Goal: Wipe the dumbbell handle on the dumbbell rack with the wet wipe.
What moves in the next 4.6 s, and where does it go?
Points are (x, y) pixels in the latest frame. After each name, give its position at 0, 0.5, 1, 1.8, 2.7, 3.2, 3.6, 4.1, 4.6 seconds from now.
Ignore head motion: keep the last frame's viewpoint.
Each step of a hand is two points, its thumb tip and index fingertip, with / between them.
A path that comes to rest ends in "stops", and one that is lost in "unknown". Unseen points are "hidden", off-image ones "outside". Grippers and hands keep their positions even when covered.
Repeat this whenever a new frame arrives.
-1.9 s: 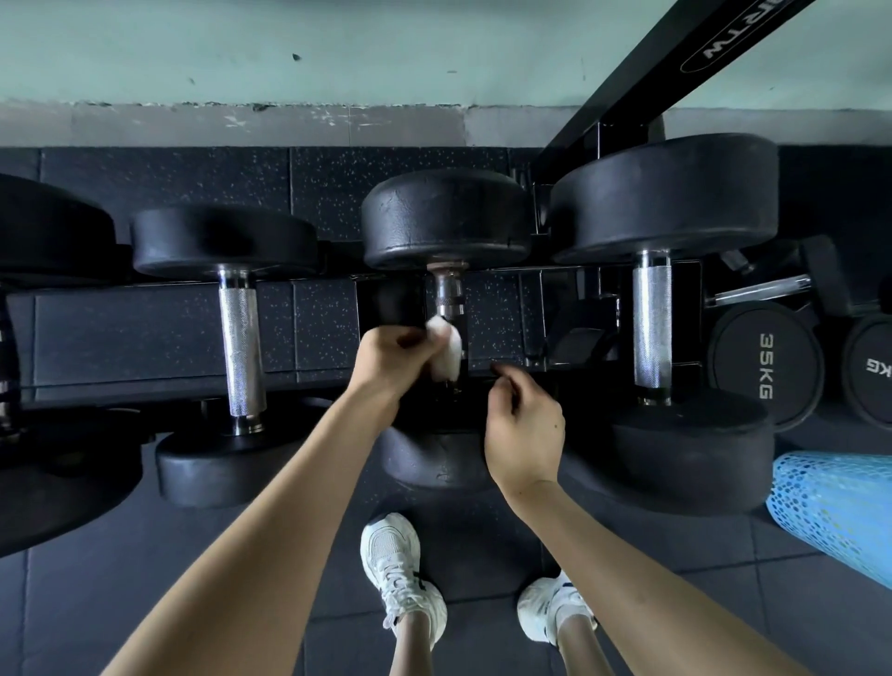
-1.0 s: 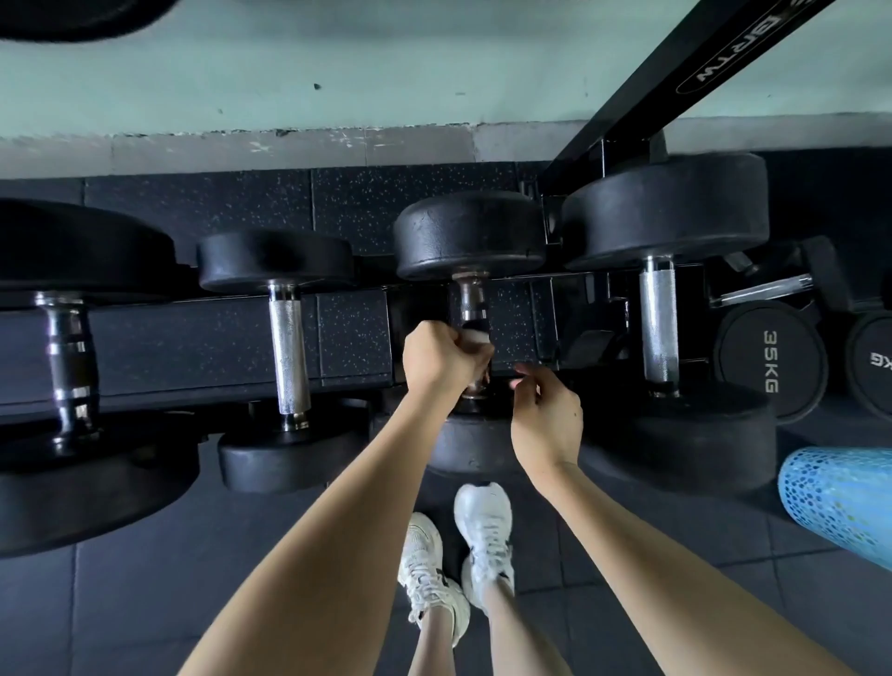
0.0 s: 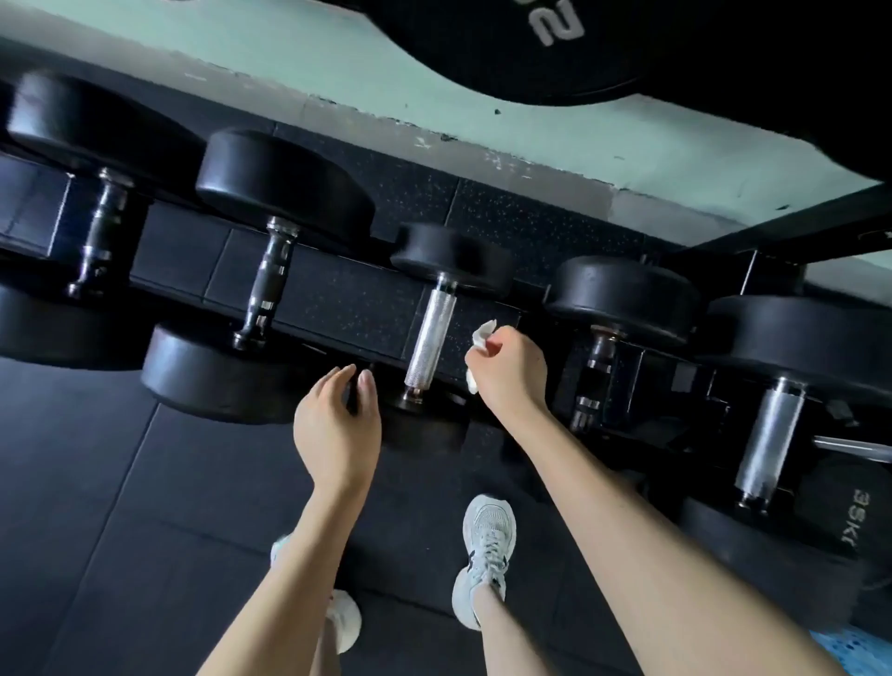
white wet wipe: (481, 342) (436, 340) (435, 319) (424, 381) (428, 348) (428, 381) (444, 297) (435, 371) (428, 336)
left hand: (360, 372)/(351, 367) (370, 355)/(367, 343) (373, 354)/(369, 342) (367, 355)/(368, 345) (365, 360)/(368, 347) (367, 358)/(369, 347) (367, 356)/(372, 343) (370, 360)/(369, 349) (416, 332)/(412, 333)
right hand: (485, 350)/(486, 362) (424, 340)/(433, 335) (432, 313)/(438, 322) (414, 372)/(433, 400) (438, 324)/(432, 342) (413, 367)/(423, 387) (433, 288)/(439, 303) (424, 357)/(435, 382) (457, 339)/(420, 350)

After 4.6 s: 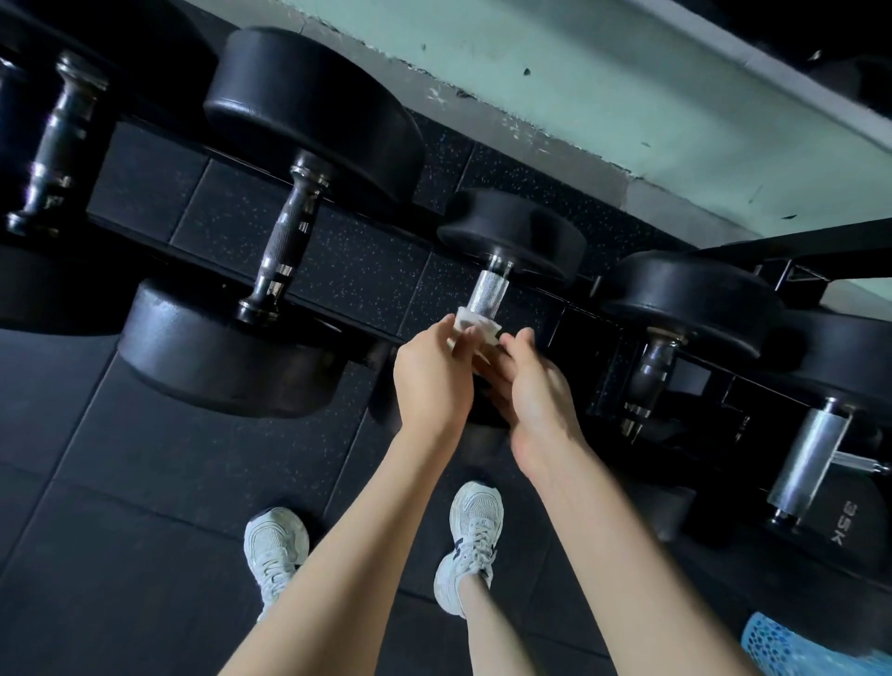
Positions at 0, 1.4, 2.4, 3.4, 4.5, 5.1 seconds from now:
white wet wipe: (475, 325) (476, 334) (494, 291) (456, 352) (293, 241) (290, 228)
left hand: (466, 320)/(454, 318) (486, 310)/(477, 320) (503, 267)/(500, 281) (460, 354)/(438, 363) (211, 261)/(213, 244) (191, 243)/(213, 229)
right hand: (513, 331)/(471, 342) (508, 369)/(479, 375) (506, 368)/(498, 359) (508, 364)/(498, 362) (306, 212)/(299, 250) (285, 231)/(288, 267)

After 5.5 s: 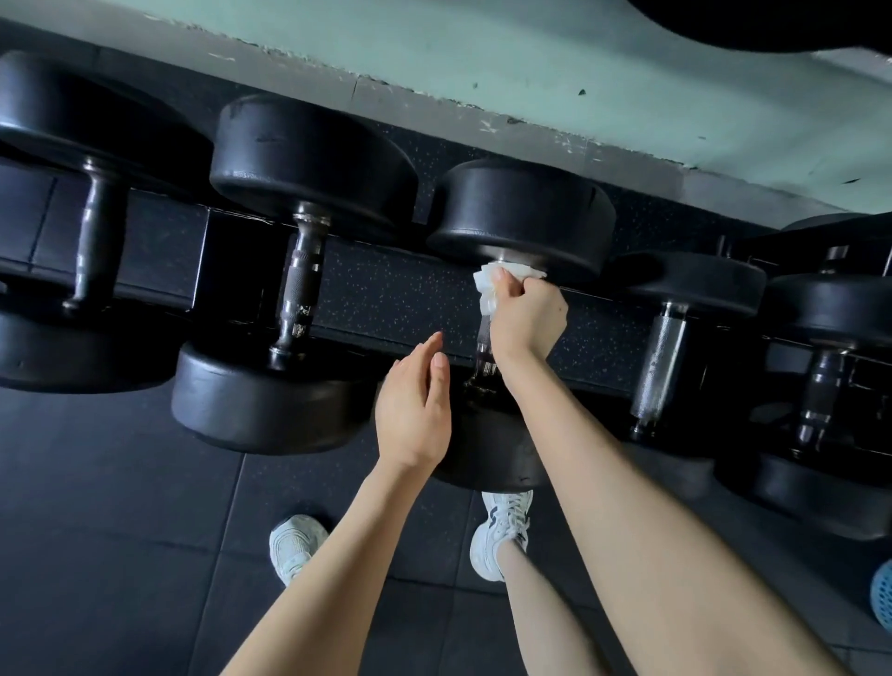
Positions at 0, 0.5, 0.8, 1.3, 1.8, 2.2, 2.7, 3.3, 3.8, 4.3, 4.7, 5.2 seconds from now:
white wet wipe: (499, 277) (500, 291) (494, 278) (502, 293) (493, 330) (496, 333) (486, 368) (491, 356) (485, 326) (505, 300) stops
left hand: (437, 354)/(442, 333) (440, 352)/(447, 337) (438, 355)/(446, 338) (436, 357)/(445, 341) (435, 356)/(443, 338) (436, 359)/(442, 336) (437, 360)/(439, 332) (442, 358)/(440, 331) (481, 327)/(480, 346) (499, 273)/(508, 308) (507, 291)/(489, 310) (506, 280)/(502, 320)
right hand: (510, 261)/(513, 288) (499, 274)/(500, 298) (503, 259)/(518, 283) (497, 283)/(500, 305) (487, 320)/(514, 355) (489, 328)/(497, 348) (473, 370)/(483, 392) (480, 347)/(507, 368) (498, 362)/(485, 352) (549, 365)/(524, 367) (544, 376)/(519, 375) (546, 369)/(525, 359)

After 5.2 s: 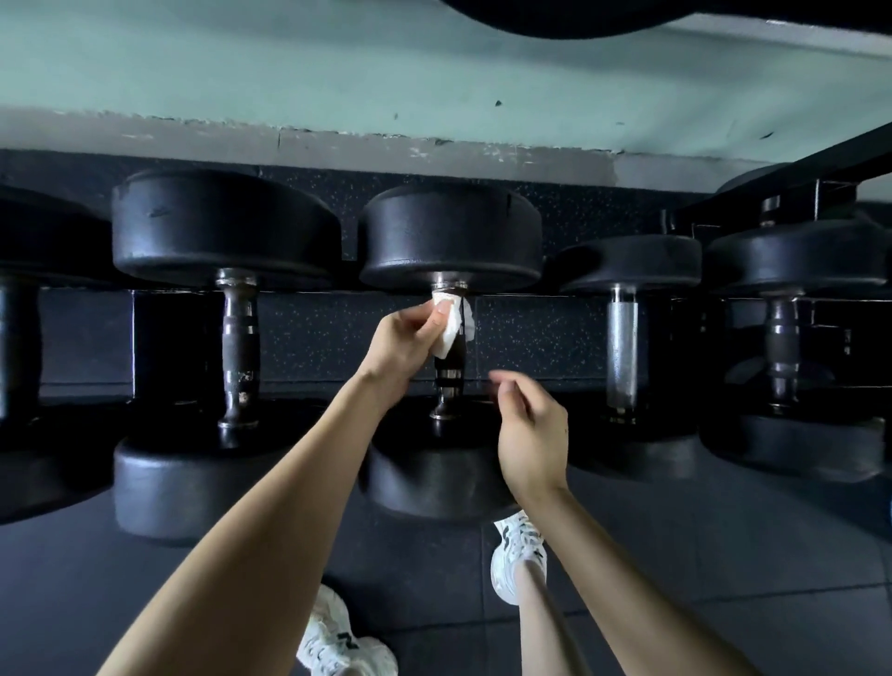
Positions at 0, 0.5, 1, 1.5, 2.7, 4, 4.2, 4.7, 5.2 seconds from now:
white wet wipe: (452, 322) (443, 355) (449, 352) (443, 397) (457, 341) (286, 386) (244, 357) (243, 352) (242, 310)
left hand: (449, 300)/(452, 342) (451, 340)/(447, 327) (460, 338)/(451, 362) (455, 383)/(446, 397) (465, 317)/(456, 330) (78, 443)/(107, 466) (125, 428)/(151, 435) (118, 413)/(183, 400) (116, 418)/(185, 407)
right hand: (509, 381)/(486, 375) (507, 406)/(493, 391) (510, 406)/(488, 392) (511, 409)/(488, 394) (513, 412)/(486, 400) (291, 391)/(299, 415) (241, 353)/(253, 378) (238, 344)/(257, 372) (233, 297)/(240, 312)

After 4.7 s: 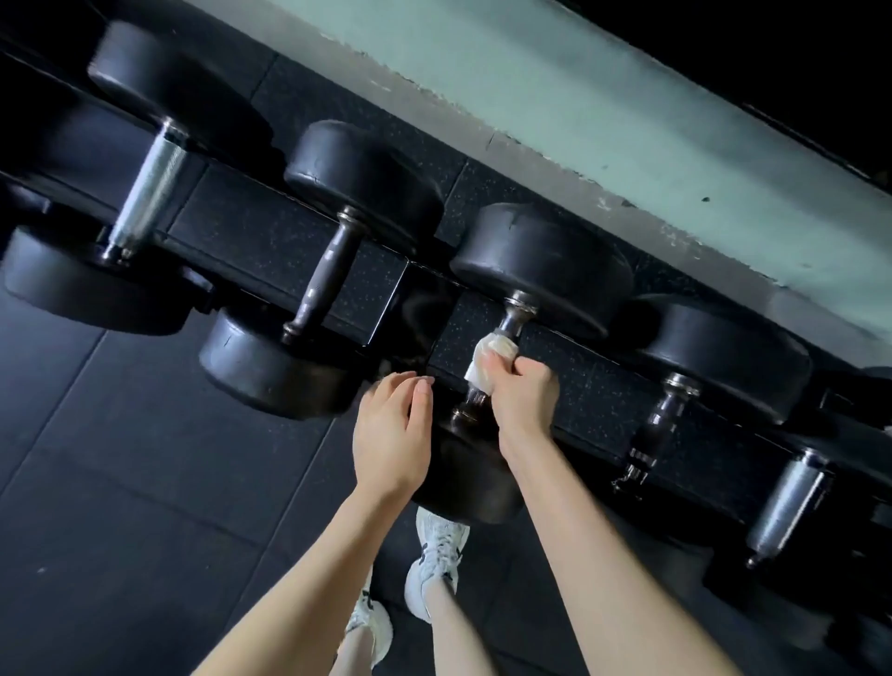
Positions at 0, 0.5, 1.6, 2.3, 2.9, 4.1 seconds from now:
white wet wipe: (489, 358) (505, 324) (506, 324) (480, 386) (481, 378) (494, 360)
right hand: (490, 351)/(490, 378) (507, 312)/(500, 324) (519, 314)/(501, 320) (459, 393)/(475, 403) (461, 377)/(482, 383) (493, 347)/(494, 372)

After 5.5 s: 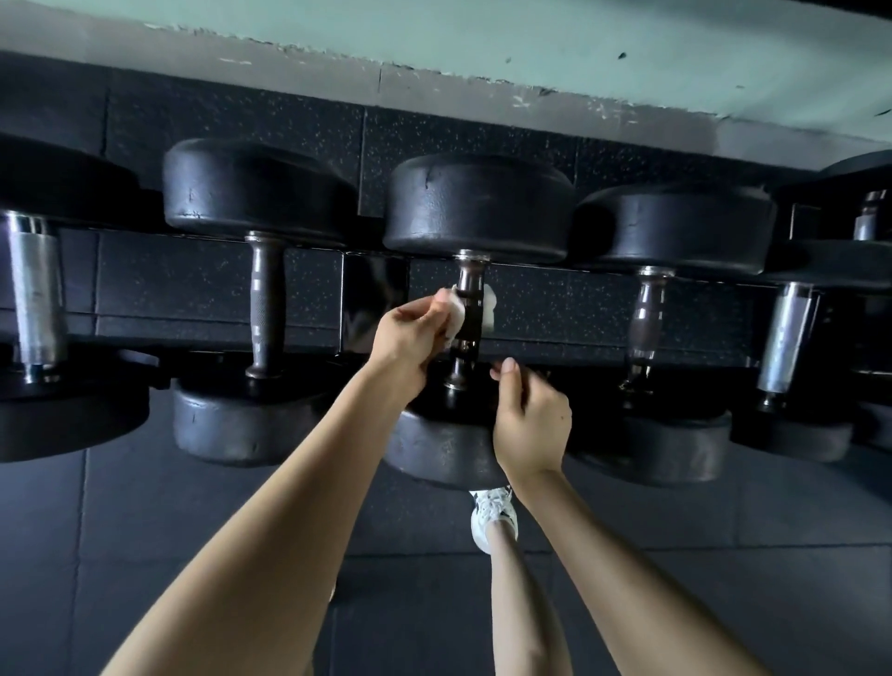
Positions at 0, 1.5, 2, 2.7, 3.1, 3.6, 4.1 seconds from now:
white wet wipe: (464, 312) (460, 316) (460, 342) (455, 362) (461, 355) (468, 308) (477, 288)
left hand: (449, 288)/(463, 314) (479, 300)/(451, 327) (476, 331)/(456, 342) (477, 353)/(451, 368) (477, 337)/(459, 362) (488, 304)/(482, 307) (490, 278)/(485, 303)

